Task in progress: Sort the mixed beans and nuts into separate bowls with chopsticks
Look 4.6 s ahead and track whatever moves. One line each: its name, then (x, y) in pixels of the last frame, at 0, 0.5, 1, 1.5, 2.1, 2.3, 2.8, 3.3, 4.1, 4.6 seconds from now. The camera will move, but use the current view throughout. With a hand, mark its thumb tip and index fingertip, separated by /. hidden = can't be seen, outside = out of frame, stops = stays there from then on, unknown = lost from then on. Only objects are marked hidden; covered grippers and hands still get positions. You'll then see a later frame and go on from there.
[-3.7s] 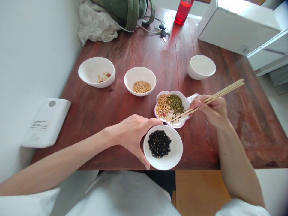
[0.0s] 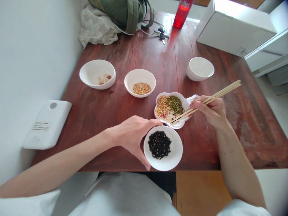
pair of wooden chopsticks: (207, 101) (218, 102) (211, 101) (208, 102) (207, 102) (207, 102) (221, 104) (212, 101) (211, 101) (217, 104)
right hand: (194, 103)/(191, 108) (211, 102)/(206, 106) (196, 103)/(193, 108) (195, 104)/(192, 109) (194, 104)/(192, 109) (194, 104)/(191, 110) (216, 102)/(209, 108) (197, 103)/(194, 108) (196, 103)/(193, 107) (211, 103)/(206, 108)

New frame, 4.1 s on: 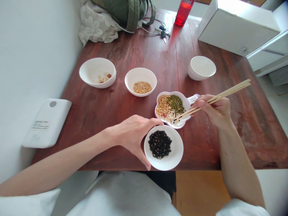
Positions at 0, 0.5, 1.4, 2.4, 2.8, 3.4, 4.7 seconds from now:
pair of wooden chopsticks: (212, 100) (219, 104) (208, 100) (218, 102) (209, 101) (212, 100) (213, 101)
right hand: (197, 102)/(194, 107) (213, 103)/(207, 108) (196, 102)/(193, 107) (211, 100)/(206, 105) (196, 103)/(193, 108) stops

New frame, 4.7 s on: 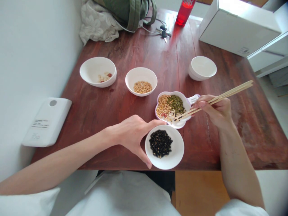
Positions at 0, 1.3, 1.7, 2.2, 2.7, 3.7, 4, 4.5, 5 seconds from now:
pair of wooden chopsticks: (214, 101) (238, 96) (226, 96) (222, 97) (222, 97) (220, 97) (222, 97) (229, 99) (246, 95)
left hand: (150, 174)/(165, 123) (150, 171)/(165, 123) (149, 171)/(165, 123) (151, 168)/(165, 123) (151, 167)/(165, 123) (149, 171)/(165, 123) stops
right hand: (198, 103)/(195, 108) (219, 93)/(215, 98) (208, 96)/(205, 100) (206, 97)/(202, 99) (206, 97)/(201, 100) (204, 97)/(200, 100) (206, 96)/(201, 100) (222, 97)/(215, 103) (220, 93)/(216, 98)

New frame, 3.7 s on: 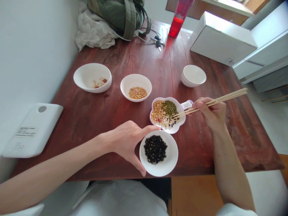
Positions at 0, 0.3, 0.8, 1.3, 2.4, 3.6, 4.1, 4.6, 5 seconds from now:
pair of wooden chopsticks: (210, 104) (211, 104) (217, 106) (231, 102) (223, 103) (201, 108) stops
right hand: (196, 103)/(192, 106) (197, 103)/(193, 106) (211, 104)/(205, 110) (209, 100)/(206, 104) (203, 101)/(199, 107) (189, 110)/(186, 113) (188, 110)/(186, 114) (187, 115)/(185, 115) (186, 113)/(184, 116)

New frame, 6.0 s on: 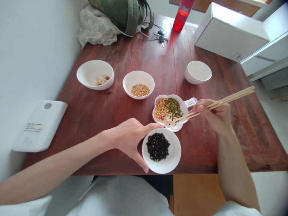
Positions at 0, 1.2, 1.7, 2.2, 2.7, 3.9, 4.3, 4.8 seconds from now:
pair of wooden chopsticks: (213, 106) (208, 107) (214, 105) (203, 107) stops
right hand: (198, 108)/(192, 111) (191, 114)/(188, 113) (198, 107)/(193, 111) (191, 108)/(188, 112) stops

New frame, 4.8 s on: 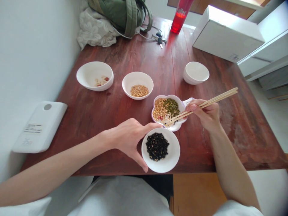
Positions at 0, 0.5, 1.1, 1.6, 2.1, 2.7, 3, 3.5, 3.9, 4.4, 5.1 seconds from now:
pair of wooden chopsticks: (202, 106) (201, 107) (200, 108) (202, 107) (218, 106) (209, 103) (208, 103) (207, 104) (208, 103) (208, 105) (216, 112)
right hand: (191, 107)/(187, 111) (190, 108)/(186, 112) (188, 108)/(186, 113) (190, 107)/(187, 111) (212, 105)/(207, 109) (195, 105)/(192, 111) (194, 105)/(192, 111) (192, 106)/(190, 110) (195, 105)/(192, 111) (192, 107)/(190, 111) (211, 112)/(204, 116)

